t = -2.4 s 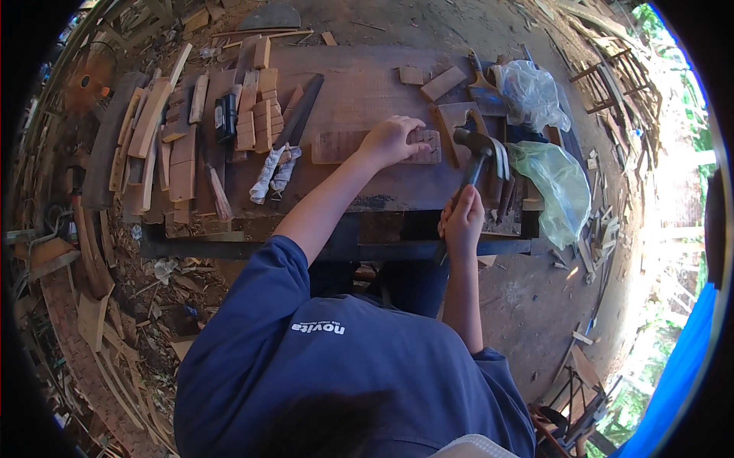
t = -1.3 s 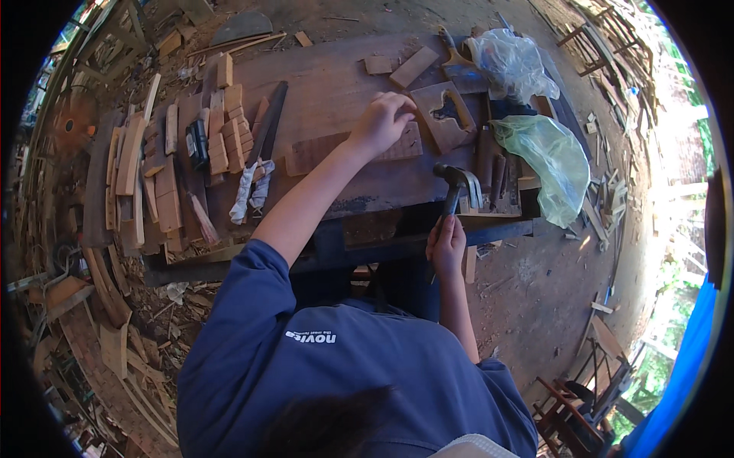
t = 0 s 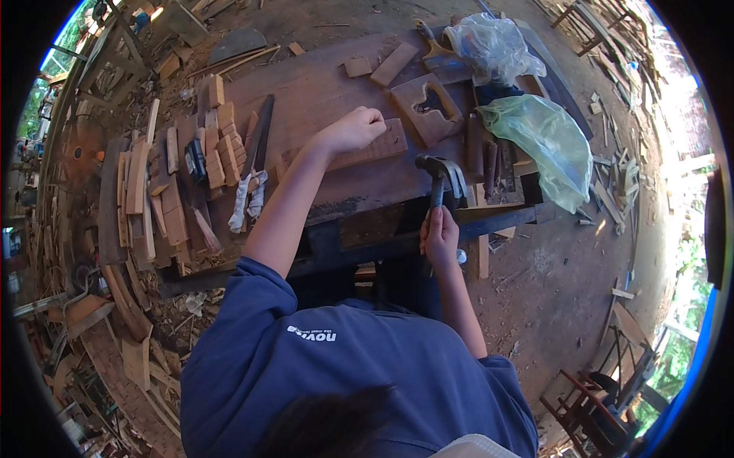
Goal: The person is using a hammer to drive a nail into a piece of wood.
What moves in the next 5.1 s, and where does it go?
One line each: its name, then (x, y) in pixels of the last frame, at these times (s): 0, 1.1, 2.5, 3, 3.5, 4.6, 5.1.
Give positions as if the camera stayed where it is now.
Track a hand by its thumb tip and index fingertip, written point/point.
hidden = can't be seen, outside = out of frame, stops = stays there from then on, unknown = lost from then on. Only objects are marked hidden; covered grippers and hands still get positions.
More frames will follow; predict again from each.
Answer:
claw hammer: (437, 192) (437, 192) (420, 149) (420, 139) (411, 141) (469, 192) (459, 193)
left hand: (383, 124)/(378, 130) (386, 137)/(380, 135) (360, 128)/(360, 128) (344, 125)/(347, 119) (346, 126)/(348, 118) (383, 129)/(379, 127) (383, 128)/(377, 128)
right hand: (437, 207)/(427, 221) (436, 206)/(426, 221) (423, 166)/(421, 189) (423, 160)/(425, 182) (411, 158)/(417, 176) (468, 206)/(452, 216) (458, 206)/(444, 218)

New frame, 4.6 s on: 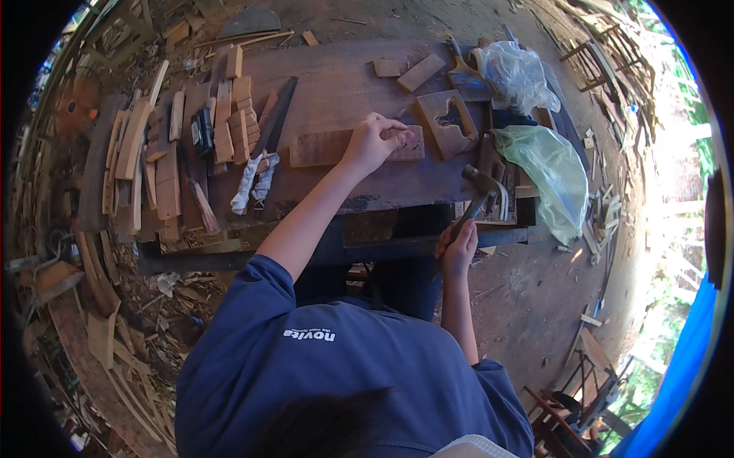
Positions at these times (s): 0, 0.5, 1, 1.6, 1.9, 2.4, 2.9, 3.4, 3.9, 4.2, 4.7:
claw hammer: (475, 206) (464, 205) (462, 204) (461, 203) (461, 203) (462, 203) (447, 165) (423, 146) (424, 149) (419, 148) (432, 140)
left hand: (405, 133)/(400, 130) (403, 131)/(396, 130) (444, 114)/(443, 109) (445, 113)/(443, 110) (416, 109)/(418, 106) (389, 131)/(387, 129) (392, 136)/(390, 120) (394, 137)/(389, 116) (382, 126)/(381, 106) (356, 115)/(357, 95) (359, 115)/(361, 97)
right hand: (473, 219)/(455, 227) (462, 218)/(447, 227) (458, 218)/(443, 228) (455, 216)/(441, 227) (457, 216)/(442, 227) (460, 215)/(445, 225) (446, 183)/(435, 201) (424, 162)/(423, 181) (426, 164)/(425, 184) (426, 161)/(425, 182) (432, 159)/(428, 180)

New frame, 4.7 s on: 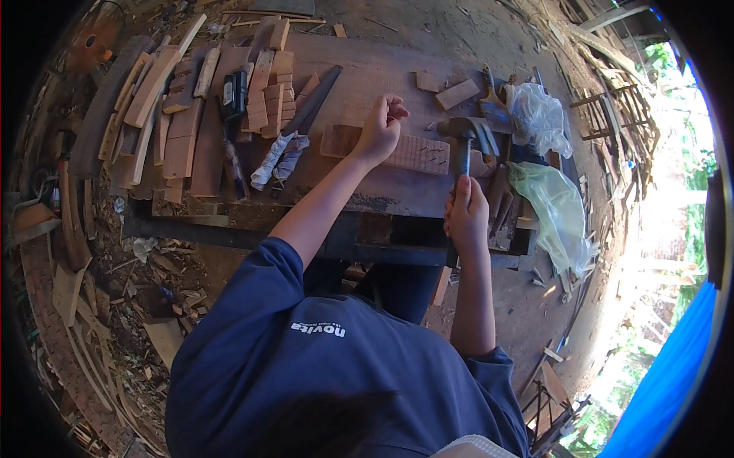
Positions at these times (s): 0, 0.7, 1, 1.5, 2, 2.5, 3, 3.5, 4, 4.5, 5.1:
claw hammer: (463, 160) (477, 224) (463, 227) (459, 229) (452, 228) (471, 198) (471, 158) (458, 165) (456, 163) (457, 173) (465, 219)
left hand: (394, 120)/(401, 103) (431, 153)/(432, 148) (433, 155)/(429, 151) (440, 141)/(440, 137) (432, 147)/(429, 142) (430, 147)/(433, 132) (433, 147)/(433, 128) (432, 149)/(434, 126) (406, 127)/(412, 99) (402, 127)/(411, 100) (442, 160)/(446, 146)
right hand: (460, 177)/(450, 195) (473, 238)/(456, 246) (462, 240)/(446, 248) (456, 242)/(441, 251) (450, 240)/(436, 250) (467, 214)/(453, 227) (467, 174)/(455, 193) (460, 178)/(448, 195) (462, 175)/(450, 195) (459, 190)/(446, 207) (464, 232)/(447, 239)

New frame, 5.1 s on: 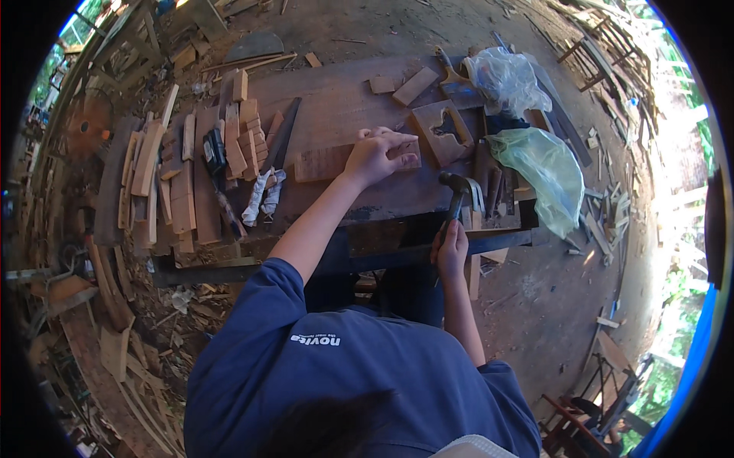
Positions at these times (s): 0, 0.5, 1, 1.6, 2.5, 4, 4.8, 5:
claw hammer: (455, 206) (452, 205) (452, 204) (452, 202) (454, 204) (424, 174) (422, 165) (417, 167)
left hand: (411, 155)/(413, 140) (406, 145)/(412, 130) (438, 130)/(435, 126) (442, 117)/(440, 112) (377, 150)/(380, 142) (390, 158)/(380, 152) stops
right hand: (456, 220)/(443, 232) (453, 217)/(438, 229) (449, 216)/(436, 228) (450, 215)/(437, 227) (453, 214)/(441, 228) (427, 190)/(421, 208) (419, 182)/(418, 199) (420, 182)/(421, 199)

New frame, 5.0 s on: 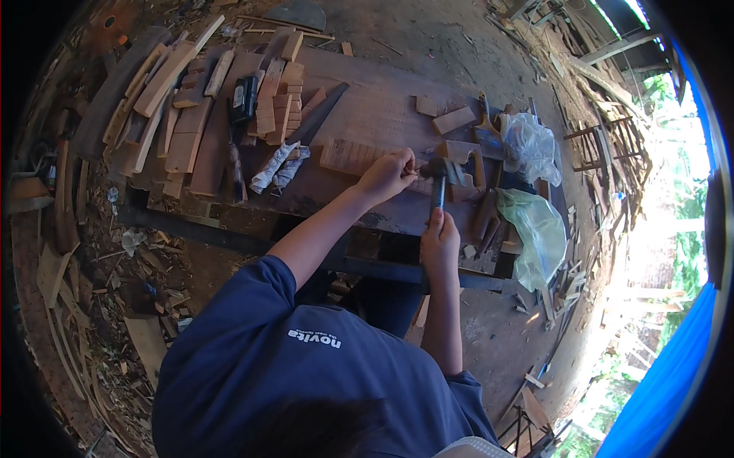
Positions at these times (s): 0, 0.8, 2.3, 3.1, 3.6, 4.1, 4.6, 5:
claw hammer: (438, 195) (439, 192) (448, 241) (436, 235) (438, 235) stops
left hand: (415, 176)/(408, 166) (407, 158)/(401, 156) (401, 154)/(404, 155) (462, 157)/(462, 153) (464, 160)/(462, 157) (414, 151)/(415, 144) (405, 158)/(406, 150) (402, 156)/(405, 149)
right hand: (437, 209)/(429, 224) (438, 208)/(430, 224) (443, 252)/(428, 260) (430, 247)/(418, 255) (433, 247)/(420, 255) stops

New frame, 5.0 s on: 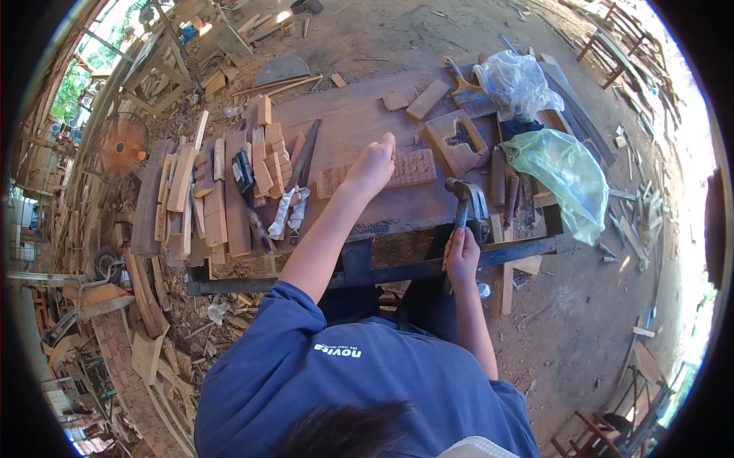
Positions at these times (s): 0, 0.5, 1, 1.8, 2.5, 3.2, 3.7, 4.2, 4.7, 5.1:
claw hammer: (461, 214) (462, 213) (451, 194) (414, 168) (419, 173) (418, 174) (420, 167) (424, 165) (448, 197) (473, 223)
left hand: (390, 159)/(387, 151) (398, 161)/(390, 155) (402, 163)/(391, 155) (400, 164)/(388, 154) (402, 163)/(388, 152) (405, 163)/(390, 152) (403, 162)/(389, 152) (404, 161)/(389, 151) (406, 163)/(398, 156) (403, 142)/(400, 141)
right hand: (460, 228)/(451, 241) (461, 227)/(453, 241) (454, 208)/(447, 226) (422, 179)/(424, 200) (423, 183)/(426, 202) (424, 186)/(425, 204) (423, 179)/(426, 199) (426, 179)/(427, 199) (451, 211)/(444, 229) (471, 236)/(462, 246)

